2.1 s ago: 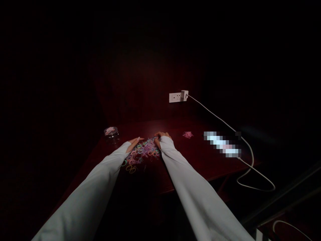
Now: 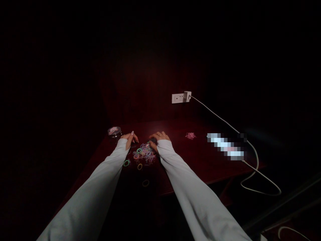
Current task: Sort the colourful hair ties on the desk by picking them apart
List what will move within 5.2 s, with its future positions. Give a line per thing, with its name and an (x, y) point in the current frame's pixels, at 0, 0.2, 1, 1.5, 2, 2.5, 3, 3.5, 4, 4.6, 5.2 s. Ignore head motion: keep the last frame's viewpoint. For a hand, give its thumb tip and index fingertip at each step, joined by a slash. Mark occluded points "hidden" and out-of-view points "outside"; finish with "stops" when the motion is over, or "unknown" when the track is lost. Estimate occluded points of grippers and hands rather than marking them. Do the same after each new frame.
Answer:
left hand: (134, 130)/(137, 141) (134, 130)/(137, 141) (135, 131)/(137, 142) (142, 139)/(144, 138) (145, 145)/(147, 135) (147, 154)/(150, 141) (144, 147)/(146, 144) (142, 142)/(142, 139) (140, 135)/(139, 134) (140, 147)/(144, 144) (142, 139)/(147, 144)
right hand: (149, 142)/(148, 139) (140, 150)/(140, 147) (139, 159)/(140, 153) (149, 152)/(151, 143) (151, 145)/(149, 144) (152, 143)/(150, 143) (153, 142)/(153, 143) (154, 140)/(154, 142) (155, 140)/(155, 142) (163, 132)/(160, 136) (159, 140)/(155, 141)

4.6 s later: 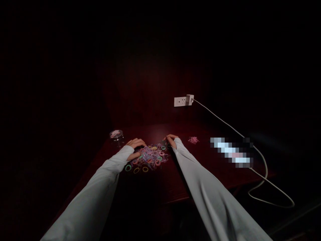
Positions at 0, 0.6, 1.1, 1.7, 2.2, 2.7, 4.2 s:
left hand: (142, 150)/(147, 148) (145, 142)/(149, 147) (149, 152)/(149, 144) (150, 158)/(151, 148) (150, 156)/(150, 149) (148, 145)/(147, 144) (151, 150)/(148, 153)
right hand: (166, 135)/(163, 140) (162, 144)/(158, 145) (155, 150)/(155, 148) (154, 147)/(156, 147) (157, 141)/(156, 143) (157, 140)/(157, 141) (152, 146)/(154, 146)

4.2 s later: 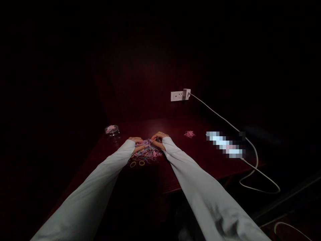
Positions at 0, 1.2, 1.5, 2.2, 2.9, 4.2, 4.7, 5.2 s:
left hand: (148, 145)/(144, 148) (141, 144)/(144, 135) (140, 138)/(141, 139) (147, 148)/(147, 149) (146, 149)/(146, 150) (146, 149)/(144, 149) (146, 149)/(144, 150) (145, 144)/(144, 144)
right hand: (148, 140)/(151, 141) (154, 140)/(150, 141) (158, 135)/(155, 136) (153, 144)/(150, 142) (154, 147)/(152, 145) (154, 148)/(152, 146) (151, 150)/(152, 146) (150, 145)/(154, 146)

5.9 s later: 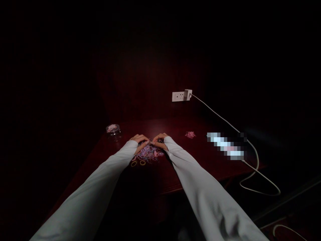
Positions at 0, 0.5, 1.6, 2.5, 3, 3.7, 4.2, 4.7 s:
right hand: (148, 142)/(153, 143) (152, 135)/(153, 140) (164, 133)/(164, 135) (157, 137)/(158, 139) (153, 140)/(154, 141) (152, 137)/(154, 140) (151, 138)/(154, 142) (154, 143)/(154, 143)

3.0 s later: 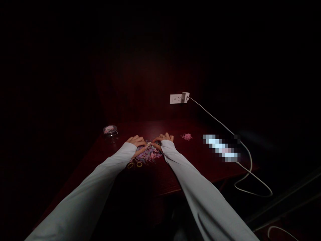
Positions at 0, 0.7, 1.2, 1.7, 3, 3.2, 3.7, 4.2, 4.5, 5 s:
left hand: (146, 146)/(146, 147) (146, 145)/(146, 146) (145, 144)/(144, 146) (142, 141)/(141, 145) (146, 145)/(146, 146) (145, 144)/(144, 146) (145, 142)/(145, 146) (145, 141)/(145, 144) stops
right hand: (150, 141)/(152, 143) (149, 139)/(151, 142) (149, 140)/(151, 143) (151, 145)/(152, 144) (148, 146)/(149, 147) (150, 142)/(151, 144) (147, 145)/(149, 145) (153, 139)/(151, 135) (148, 144)/(149, 145) (166, 134)/(167, 136)

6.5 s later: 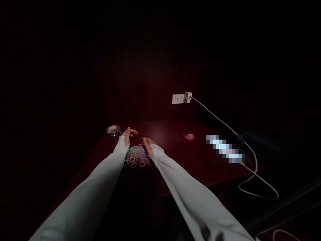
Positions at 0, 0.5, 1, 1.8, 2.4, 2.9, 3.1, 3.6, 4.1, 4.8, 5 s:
left hand: (129, 126)/(136, 134) (145, 146)/(148, 140) (142, 158)/(144, 144) (141, 144)/(142, 141) (141, 141)/(141, 143) (142, 142)/(143, 145) (142, 144)/(143, 144) (141, 142)/(141, 143) (140, 140)/(138, 143) (138, 136)/(141, 138) (134, 133)/(137, 137)
right hand: (144, 139)/(141, 138) (159, 126)/(150, 132) (161, 125)/(151, 134) (156, 128)/(149, 138) (146, 139)/(148, 141) (145, 141)/(147, 142) (143, 142)/(147, 142) (145, 143)/(149, 144) (146, 141)/(149, 144) (149, 137)/(147, 139) (144, 142)/(142, 141)

